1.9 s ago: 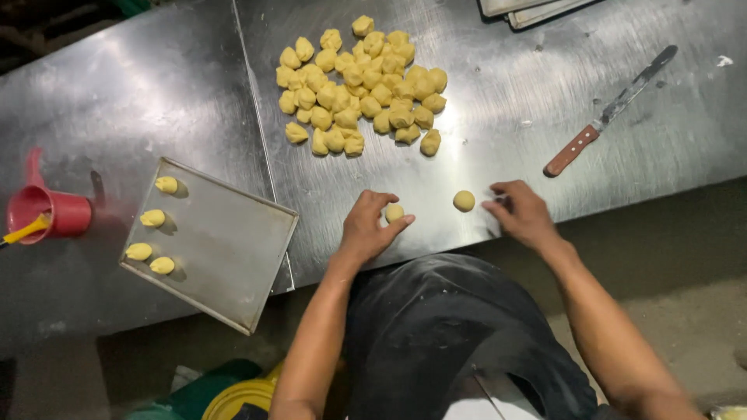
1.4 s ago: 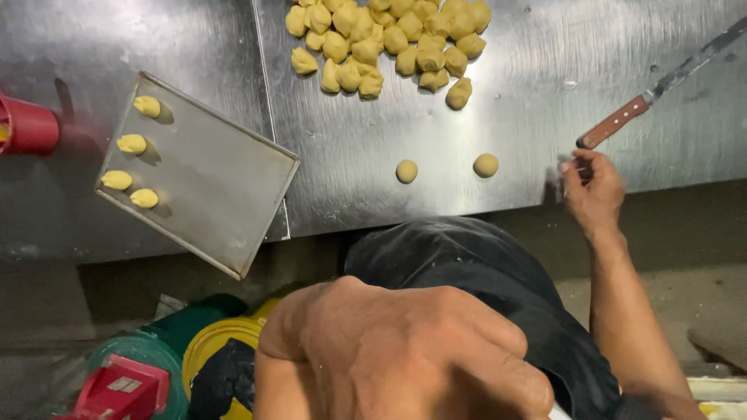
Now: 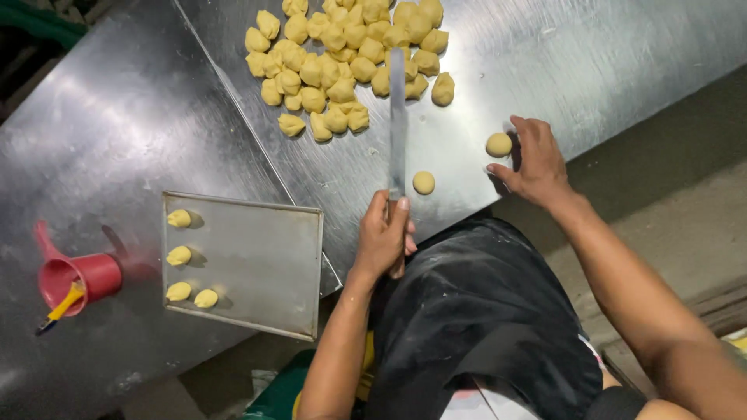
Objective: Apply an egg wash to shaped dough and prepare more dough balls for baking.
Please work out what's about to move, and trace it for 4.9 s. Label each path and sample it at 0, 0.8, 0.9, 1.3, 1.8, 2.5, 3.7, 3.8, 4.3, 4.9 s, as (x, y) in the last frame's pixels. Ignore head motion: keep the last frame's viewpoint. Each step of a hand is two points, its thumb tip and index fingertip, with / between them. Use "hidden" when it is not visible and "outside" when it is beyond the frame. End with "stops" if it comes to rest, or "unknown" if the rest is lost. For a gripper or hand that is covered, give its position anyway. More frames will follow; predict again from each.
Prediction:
long knife with wooden handle: (397, 161) (480, 158) (464, 176) (420, 207) (457, 185) (430, 198) (370, 258) (353, 253) (367, 128) (614, 41)
yellow dough ball: (424, 182) (424, 182) (424, 182) (424, 182) (424, 182) (438, 174) (417, 172) (417, 172) (417, 172) (435, 162)
yellow dough ball: (498, 145) (487, 140) (487, 137) (485, 136) (477, 142) (492, 132) stops
left hand: (409, 203)/(405, 198) (470, 191)/(462, 185) (456, 208)/(449, 197) (413, 247)/(410, 233) (448, 213)/(444, 207) (416, 233)/(413, 222) (371, 294)/(369, 283) (359, 288)/(356, 277) (408, 200)/(406, 181) (455, 161)/(427, 148)
right hand: (493, 161)/(514, 124) (485, 155)/(502, 137) (486, 151)/(501, 136) (480, 150)/(497, 127) (481, 153)/(491, 138) (434, 192)/(440, 174) (462, 147)/(455, 136) (502, 132)/(475, 116) (441, 248)/(426, 195) (636, 99)/(667, 69)

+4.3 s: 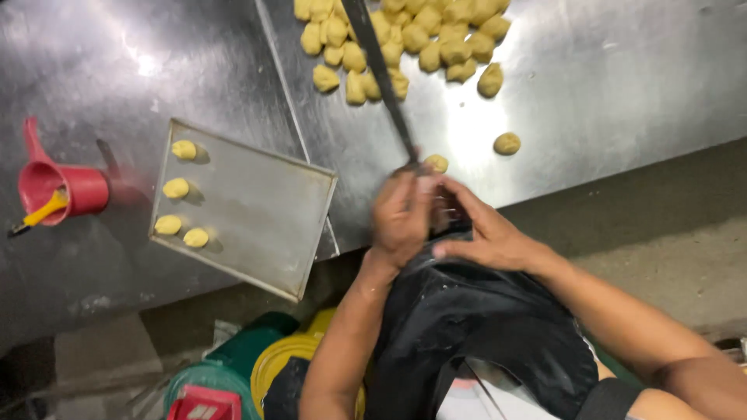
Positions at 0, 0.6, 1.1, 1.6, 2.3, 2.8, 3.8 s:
long knife with wooden handle: (392, 107) (685, 79) (625, 58) stops
yellow dough ball: (435, 165) (444, 158) (403, 189) (277, 238) (198, 194) (179, 194) (179, 194)
yellow dough ball: (507, 144) (507, 144) (499, 138) (416, 138) (204, 160) (186, 154) (186, 154)
left hand: (423, 184)/(424, 166) (462, 162)/(438, 143) (418, 189)/(396, 170) (293, 232)/(270, 227) (216, 187)/(202, 191) (224, 234)/(196, 237) (346, 209)/(337, 199)
right hand: (441, 239)/(437, 185) (635, 142)/(667, 121) (508, 160)/(494, 122) (405, 155)/(404, 130) (205, 167)/(189, 153) (244, 181)/(227, 162) (426, 54)/(424, 28)

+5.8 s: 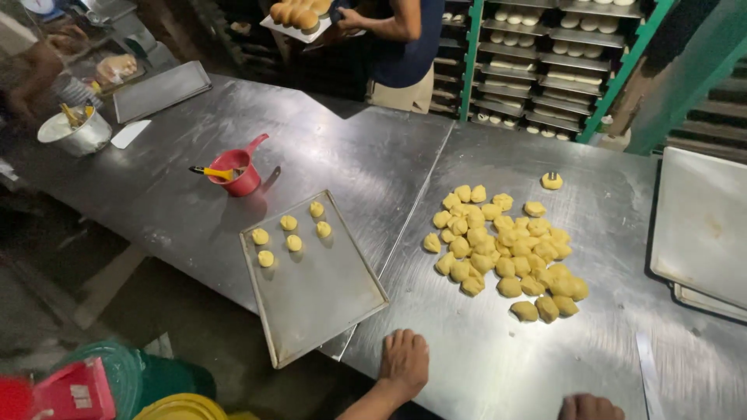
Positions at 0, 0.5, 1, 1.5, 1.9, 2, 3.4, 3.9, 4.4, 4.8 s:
left hand: (430, 349)/(423, 345) (474, 327)/(474, 318) (440, 350)/(433, 345) (497, 334)/(498, 324) (431, 381)/(429, 376) (434, 362)/(434, 352) (499, 341)/(503, 333) (430, 371)/(429, 359) (482, 341)/(486, 330) (418, 366)/(417, 355)

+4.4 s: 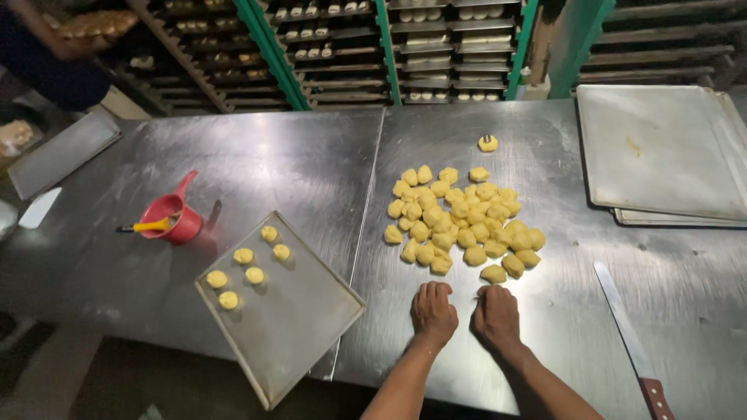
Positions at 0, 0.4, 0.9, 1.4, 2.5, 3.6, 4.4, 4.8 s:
long knife with wooden handle: (636, 350) (636, 350) (636, 350) (636, 350) (641, 373) (627, 370) (563, 385) (591, 351)
yellow dough ball: (394, 353) (390, 354) hidden hidden (475, 355) (484, 352) stops
yellow dough ball: hidden (556, 372) hidden hidden (532, 365) (537, 365) (534, 363) (526, 360)
left hand: (446, 305)/(447, 294) (396, 348)/(392, 338) (436, 310)/(438, 297) (407, 332)/(406, 313) (482, 377)/(475, 342) (507, 397)/(505, 385) outside (503, 392)/(503, 381)
right hand: (481, 304)/(483, 298) (540, 367)/(547, 364) (499, 315)/(501, 306) (512, 340)/(516, 326) (593, 399)/(614, 388) (527, 375)/(546, 358) (519, 375)/(544, 361) (524, 372)/(537, 362)

